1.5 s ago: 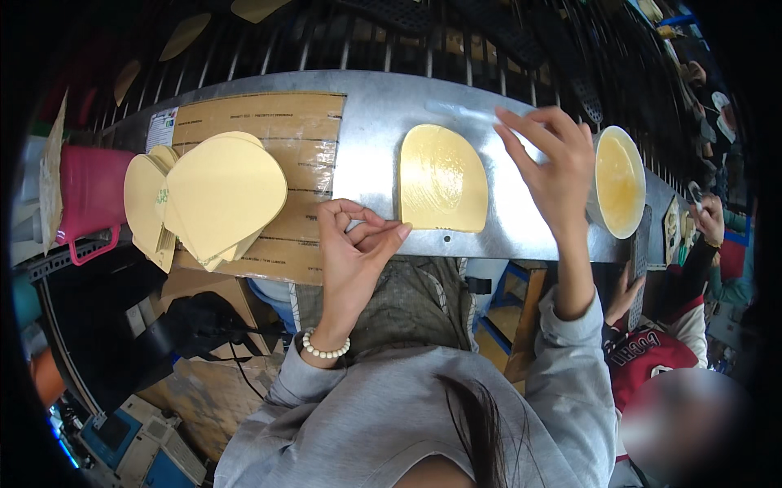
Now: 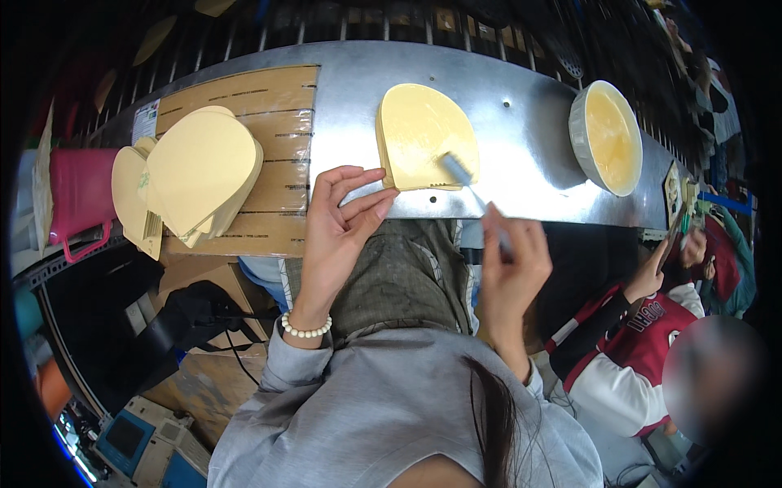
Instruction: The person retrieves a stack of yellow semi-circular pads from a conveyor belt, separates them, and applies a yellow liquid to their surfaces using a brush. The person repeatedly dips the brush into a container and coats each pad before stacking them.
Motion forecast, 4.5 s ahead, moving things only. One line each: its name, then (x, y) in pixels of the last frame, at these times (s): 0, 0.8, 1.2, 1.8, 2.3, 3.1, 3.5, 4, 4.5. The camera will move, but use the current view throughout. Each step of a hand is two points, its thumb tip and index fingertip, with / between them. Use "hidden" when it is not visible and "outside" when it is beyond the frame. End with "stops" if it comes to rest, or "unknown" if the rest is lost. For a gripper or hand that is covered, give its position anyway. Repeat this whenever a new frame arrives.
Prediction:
small gray brush with black bristles: (470, 190) (437, 185) (456, 197) (481, 194) (485, 181) (435, 188) (440, 186) (554, 201) (593, 205)
yellow semi-circular pad: (428, 138) (428, 138) (428, 138) (428, 138) (428, 138) (428, 138) (428, 138) (420, 143) outside
left hand: (384, 202)/(358, 170) (388, 217)/(384, 179) (385, 213)/(379, 176) (411, 223)/(366, 155) (411, 191)/(413, 56) (389, 193)/(397, 78) (388, 199)/(401, 73) (403, 196)/(397, 71) outside
right hand: (481, 221)/(486, 208) (480, 195)/(469, 182) (497, 200)/(484, 187) (503, 203)/(501, 191) (508, 197)/(508, 183) (473, 205)/(466, 186) (481, 206)/(473, 187) (547, 224)/(557, 207) (585, 226)/(593, 212)

